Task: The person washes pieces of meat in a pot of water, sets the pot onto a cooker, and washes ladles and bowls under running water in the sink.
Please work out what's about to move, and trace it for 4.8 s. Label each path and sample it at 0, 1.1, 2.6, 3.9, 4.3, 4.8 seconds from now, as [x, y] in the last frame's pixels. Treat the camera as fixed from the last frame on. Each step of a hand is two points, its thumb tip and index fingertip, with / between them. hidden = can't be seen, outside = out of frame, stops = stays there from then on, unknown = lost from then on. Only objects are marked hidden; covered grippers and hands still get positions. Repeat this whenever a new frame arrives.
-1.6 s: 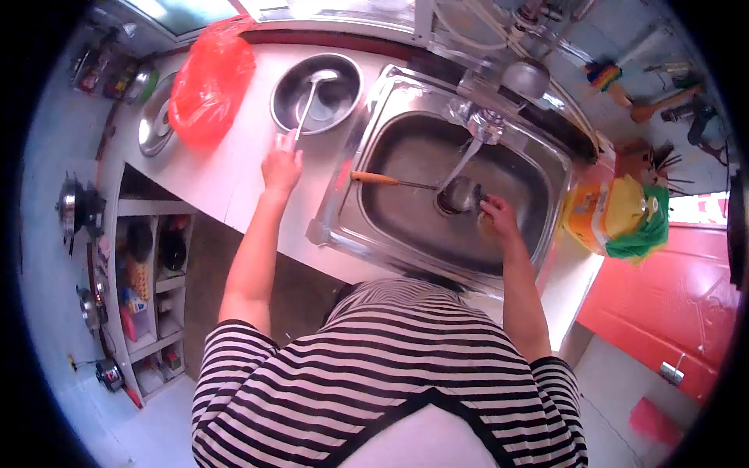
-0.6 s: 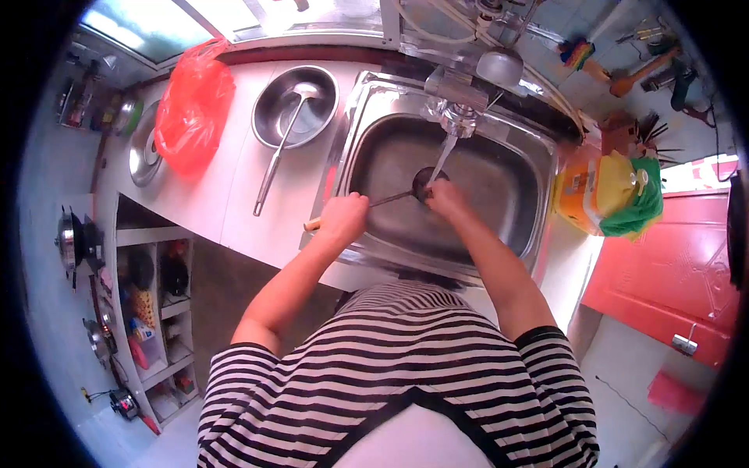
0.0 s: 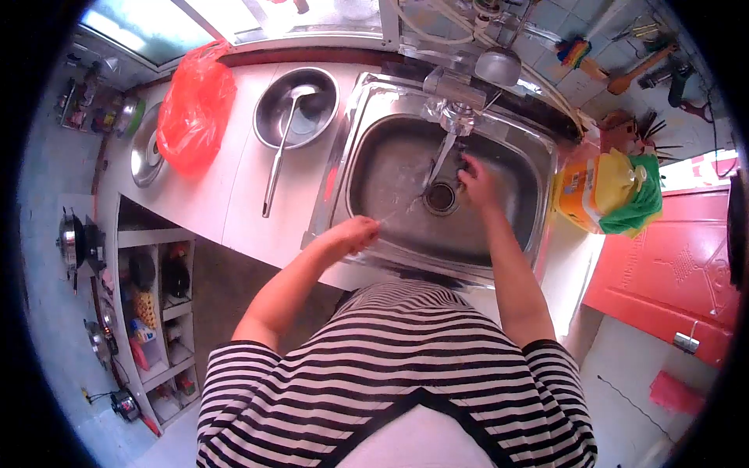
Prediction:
wooden-handled ladle: [392, 216] [397, 223] [411, 190] [466, 215] [528, 137] [572, 41]
yellow and dark scouring sponge: [463, 170] [449, 177] [455, 219] stops
left hand: [377, 223]/[373, 237] [397, 221]/[385, 236] [360, 181]/[363, 167] [456, 218]/[461, 207] [352, 167]/[352, 159] [279, 165]/[289, 165]
right hand: [453, 175]/[456, 160] [447, 170]/[447, 167] [477, 185]/[474, 186] [445, 212]/[444, 197] [509, 158]/[511, 151] [566, 34]/[556, 56]

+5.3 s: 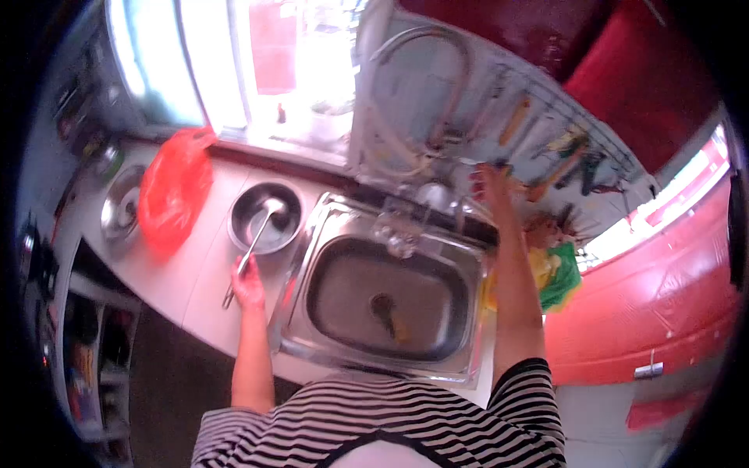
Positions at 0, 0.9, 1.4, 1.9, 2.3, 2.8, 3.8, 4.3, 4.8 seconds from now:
all-steel ladle: [250, 249] [384, 307] [525, 220] [532, 196] [518, 188] [523, 184] stops
stainless steel bowl: [266, 218] [266, 218] [266, 218] [266, 218] [266, 218] [274, 223] [389, 301] [361, 288] [359, 295]
yellow and dark scouring sponge: [397, 326] [397, 326] [397, 326] [397, 326] [397, 326] [397, 326] [394, 327] [392, 328] [433, 283]
left hand: [231, 266]/[240, 257] [393, 319]/[388, 310] [370, 333]/[371, 324] [350, 327]/[350, 321] [295, 255]/[309, 261] [278, 254]/[286, 250] [369, 324]/[379, 327] [343, 315]/[350, 317] [338, 323]/[344, 325]
right hand: [485, 164]/[475, 170] [381, 330]/[387, 312] [523, 193]/[515, 214] [540, 164]/[532, 184] [537, 176]/[519, 178] [459, 273]/[456, 271] [437, 321]/[438, 317] [387, 327]/[390, 315] [434, 287]/[433, 283]

